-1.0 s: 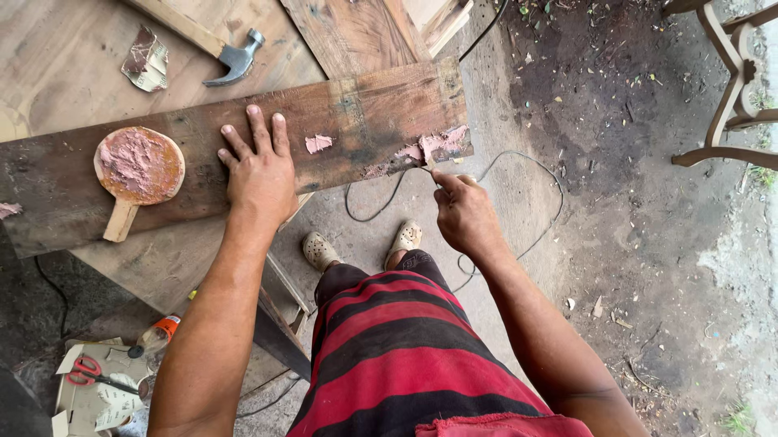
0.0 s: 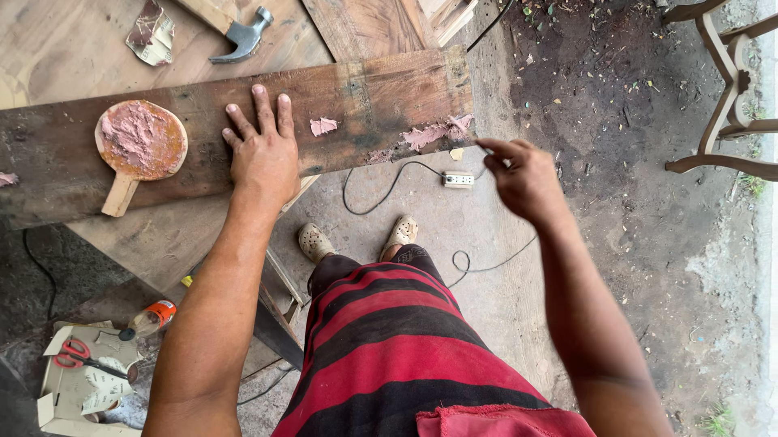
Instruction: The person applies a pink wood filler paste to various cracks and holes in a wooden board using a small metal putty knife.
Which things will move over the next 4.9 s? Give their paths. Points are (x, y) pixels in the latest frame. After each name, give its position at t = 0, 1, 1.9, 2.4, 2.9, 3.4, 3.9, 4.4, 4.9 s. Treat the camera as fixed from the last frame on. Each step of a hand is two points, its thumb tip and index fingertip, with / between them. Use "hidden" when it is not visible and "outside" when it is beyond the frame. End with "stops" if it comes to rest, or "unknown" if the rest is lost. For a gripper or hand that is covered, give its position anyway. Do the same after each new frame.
small metal putty knife: (483, 144) (481, 138) (482, 116) (480, 120) (492, 144) (456, 169) (436, 176) (415, 179) (430, 168)
left hand: (289, 166)/(279, 95) (286, 177)/(274, 104) (287, 176)/(276, 105) (292, 175)/(281, 103) (292, 179)/(281, 108) (296, 179)/(287, 112) stops
right hand: (484, 158)/(476, 145) (492, 144)/(474, 138) (500, 116)/(482, 115) (499, 117)/(475, 121) (504, 163)/(491, 140) (453, 194)/(452, 166) (433, 202)/(433, 175) (417, 206)/(415, 180) (439, 188)/(433, 168)

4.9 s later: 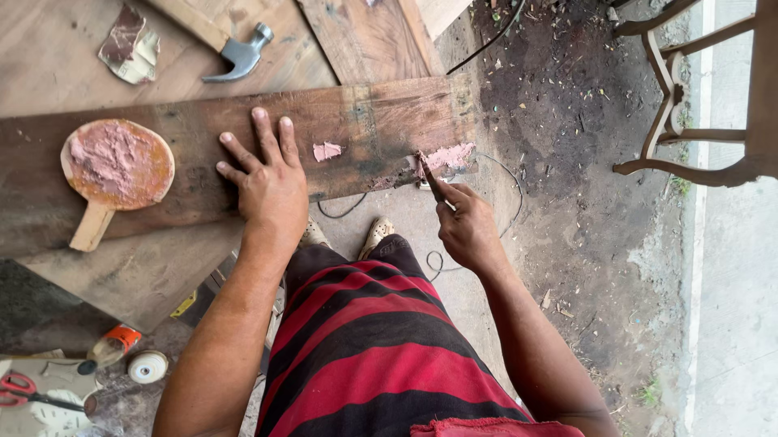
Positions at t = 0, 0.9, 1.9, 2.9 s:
small metal putty knife: (432, 180) (499, 151) (499, 156) (489, 143)
left hand: (289, 172)/(280, 118) (274, 193)/(268, 116) (272, 192)/(265, 118) (264, 198)/(260, 115)
right hand: (441, 201)/(435, 180) (510, 155)/(490, 150) (521, 162)/(506, 154) (509, 148)/(490, 145)

